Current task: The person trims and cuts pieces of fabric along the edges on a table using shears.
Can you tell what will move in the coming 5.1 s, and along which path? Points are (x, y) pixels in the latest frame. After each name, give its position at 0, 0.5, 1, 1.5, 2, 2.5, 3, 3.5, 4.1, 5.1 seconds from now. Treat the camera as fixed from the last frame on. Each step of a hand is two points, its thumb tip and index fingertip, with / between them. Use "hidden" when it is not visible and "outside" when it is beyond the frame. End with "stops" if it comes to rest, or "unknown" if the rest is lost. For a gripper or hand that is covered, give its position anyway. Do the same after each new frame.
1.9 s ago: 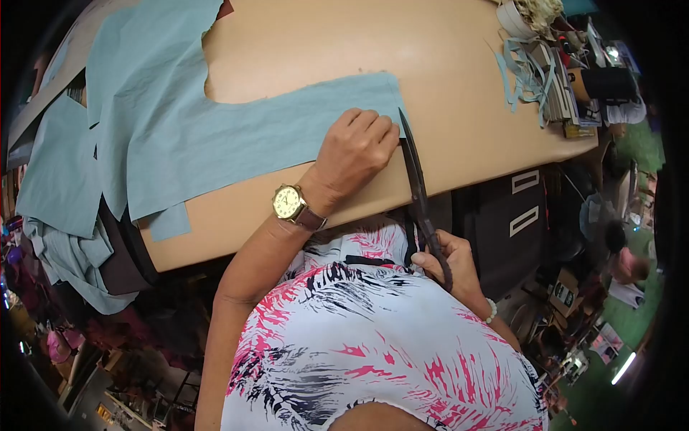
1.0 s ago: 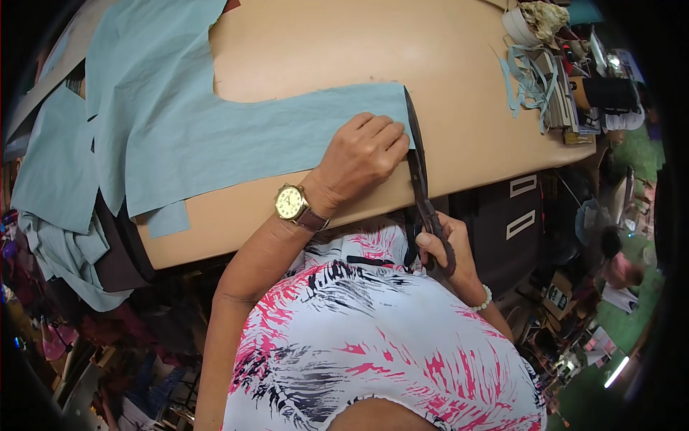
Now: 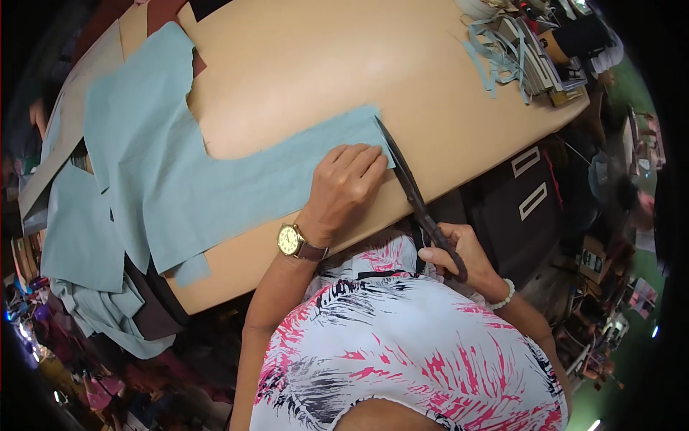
large black tailor's shears: (418, 205) (410, 189) (436, 81) (408, 51) (408, 57) (408, 57) (408, 57) (408, 57) (396, 76) (414, 204)
large U-shaped light blue fabric panel: (167, 156) (165, 154) (165, 155) (167, 166) (167, 166) (175, 153) (161, 154) (181, 120) (194, 91) (174, 99)
small light blue fabric offcut: hidden hidden (374, 93) (369, 97) (473, 41) hidden hidden hidden hidden hidden
left hand: (373, 169)/(383, 158) (376, 172)/(386, 161) (365, 170)/(365, 160) (381, 211)/(375, 191) (232, 163)/(205, 143) (150, 143)/(137, 138) (148, 145)/(140, 140) (162, 102)/(157, 89) (255, 83)/(206, 64) (332, 196)/(325, 172)
right hand: (417, 252)/(436, 254) (409, 237)/(435, 244) (435, 118)/(460, 122) (374, 112)/(382, 84) (476, 33)/(476, 25) (192, 94)/(206, 63) (143, 63)/(154, 50) outside (384, 78)/(394, 49) (437, 265)/(454, 254)

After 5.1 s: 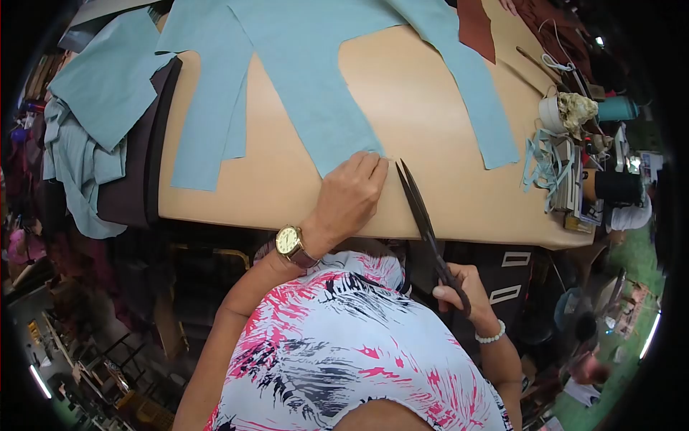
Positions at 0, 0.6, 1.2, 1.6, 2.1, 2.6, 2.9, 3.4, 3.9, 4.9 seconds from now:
large black tailor's shears: (428, 235) (416, 237) (418, 233) (420, 234) (423, 235) (421, 233) (416, 223) (412, 222) (415, 225) (405, 216)
large U-shaped light blue fabric panel: (296, 22) (294, 37) (294, 45) (295, 49) (297, 54) (296, 55) (295, 56) (295, 58) (293, 57) (289, 54)
left hand: (375, 187)/(385, 163) (383, 194)/(389, 181) (384, 195)/(390, 181) (384, 196)/(390, 182) (382, 196)/(390, 184) (384, 198)/(390, 187) (383, 202)/(389, 189) (383, 204)/(390, 192) unknown
right hand: (428, 292)/(444, 291) (411, 293)/(430, 284) (412, 287)/(436, 281) (416, 286)/(441, 283) (419, 284)/(446, 283) (423, 285)/(439, 279) (416, 273)/(433, 268) (411, 270)/(429, 266) (410, 270)/(431, 269) (409, 265)/(425, 264)

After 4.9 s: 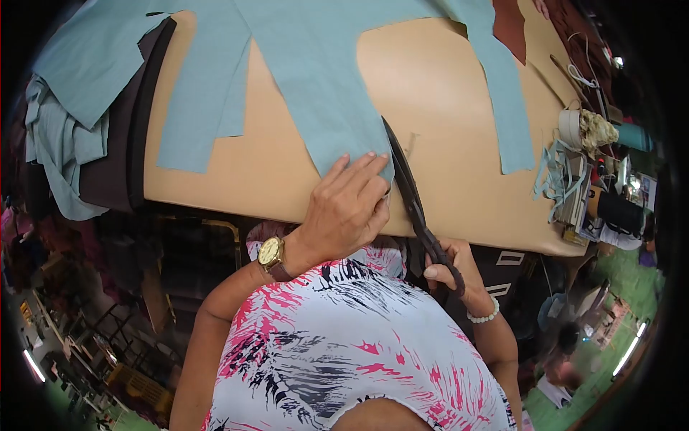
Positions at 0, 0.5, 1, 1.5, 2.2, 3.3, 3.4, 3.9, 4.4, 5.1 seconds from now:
large black tailor's shears: (416, 213) (412, 207) (411, 209) (415, 212) (414, 212) (410, 203) (410, 203) (412, 208) (406, 202) (409, 194)
large U-shaped light blue fabric panel: (305, 19) (304, 25) (304, 29) (303, 31) (304, 36) (298, 42) (298, 42) (301, 44) (305, 22) (311, 35)
left hand: (378, 197)/(378, 189) (381, 206)/(380, 196) (380, 209)/(379, 198) (379, 210)/(379, 201) (380, 213)/(378, 204) (376, 219)/(377, 211) (377, 219)/(377, 211) (367, 186)/(358, 135) (351, 165)/(364, 133) (358, 189)/(373, 160)
right hand: (419, 272)/(432, 268) (409, 267)/(424, 261) (408, 264)/(427, 261) (417, 275)/(432, 264) (414, 269)/(433, 263) (407, 256)/(429, 250) (406, 255)/(428, 250) (405, 252)/(427, 253) (408, 259)/(427, 258) (418, 251)/(430, 250)

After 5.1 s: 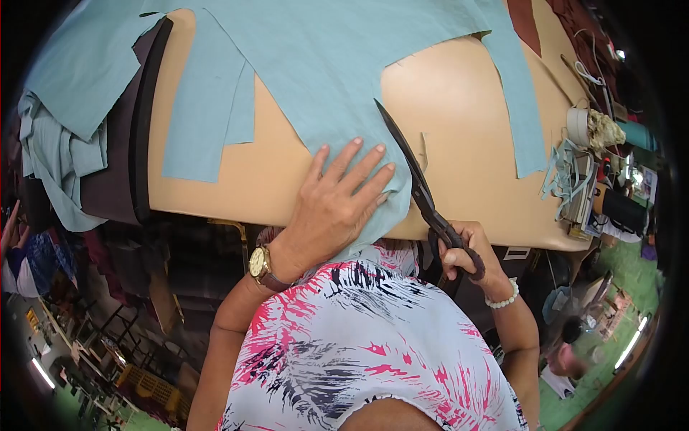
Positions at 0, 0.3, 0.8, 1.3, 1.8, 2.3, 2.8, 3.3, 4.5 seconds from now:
large black tailor's shears: (425, 200) (424, 201) (422, 207) (416, 213) (411, 218) (407, 221) (407, 222) (406, 218) (426, 229)
large U-shaped light blue fabric panel: (323, 34) (323, 38) (323, 43) (323, 48) (322, 49) (324, 53) (330, 58) (332, 57) (344, 59)
right hand: (435, 257)/(445, 255) (436, 257)/(447, 257) (431, 260)/(443, 260) (422, 264)/(433, 267) (412, 268)/(423, 268) (402, 268)/(405, 267) (399, 266)/(407, 271) (393, 262)/(392, 262) (436, 278)/(428, 280)

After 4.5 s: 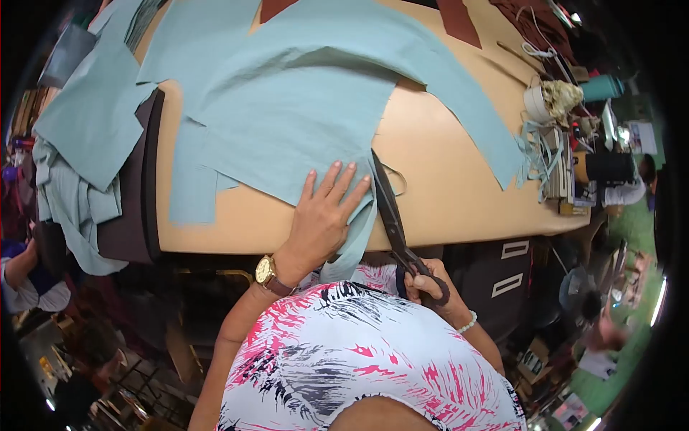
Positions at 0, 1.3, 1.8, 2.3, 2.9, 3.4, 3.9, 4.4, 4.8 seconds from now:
large black tailor's shears: (394, 235) (396, 243) (407, 254) (408, 257) (411, 254) (414, 246) (413, 248) (413, 247) (417, 239)
large U-shaped light blue fabric panel: (296, 108) (318, 133) (337, 139) (346, 139) (350, 139) (350, 142) stops
left hand: (342, 213)/(364, 178) (368, 241)/(379, 211) (390, 251)/(404, 219) (393, 252)/(408, 223) (398, 258)/(411, 230) (400, 264)/(412, 233) (400, 266)/(411, 233) (401, 266)/(411, 234) (402, 272)/(411, 239)
right hand: (411, 276)/(408, 283) (399, 279)/(398, 288) (400, 289)/(405, 297) (397, 292)/(402, 302) (399, 288)/(399, 299) (398, 280)/(398, 290) (392, 282)/(395, 290) (391, 282)/(391, 288) (394, 272)/(391, 276)

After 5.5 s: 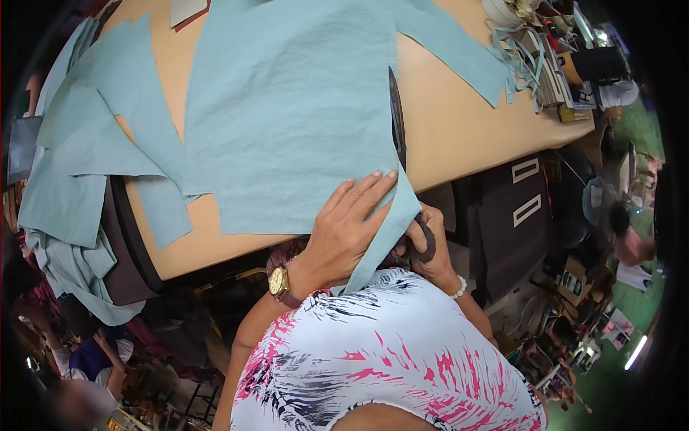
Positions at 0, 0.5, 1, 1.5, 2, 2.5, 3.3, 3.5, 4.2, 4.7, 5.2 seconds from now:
large black tailor's shears: (404, 170) (404, 169) (405, 168) (399, 172) (378, 186) (387, 189) (371, 164) (370, 163) (368, 163) (373, 166) (373, 169)
large U-shaped light blue fabric panel: (291, 110) (292, 109) (291, 112) (279, 107) (215, 153) (223, 152) (229, 148) (228, 148) (229, 151) (231, 151) (227, 144)
left hand: (393, 238)/(398, 198) (391, 239)/(398, 199) (392, 247)/(399, 209) (287, 111)/(267, 62) (241, 212)/(216, 202) (335, 181)/(310, 134) (328, 178)/(318, 135) (329, 179)/(317, 135) (329, 179)/(319, 136) (330, 180)/(318, 135) (318, 155)/(308, 132)
right hand: (395, 216)/(388, 217) (392, 216)/(388, 217) (396, 206)/(391, 206) (398, 210)/(398, 218) (396, 229)/(410, 231) (410, 232)/(419, 235) (407, 195)/(413, 208) (403, 197)/(413, 206) (400, 197)/(409, 208) (398, 202)/(418, 210) (398, 209)/(412, 216)

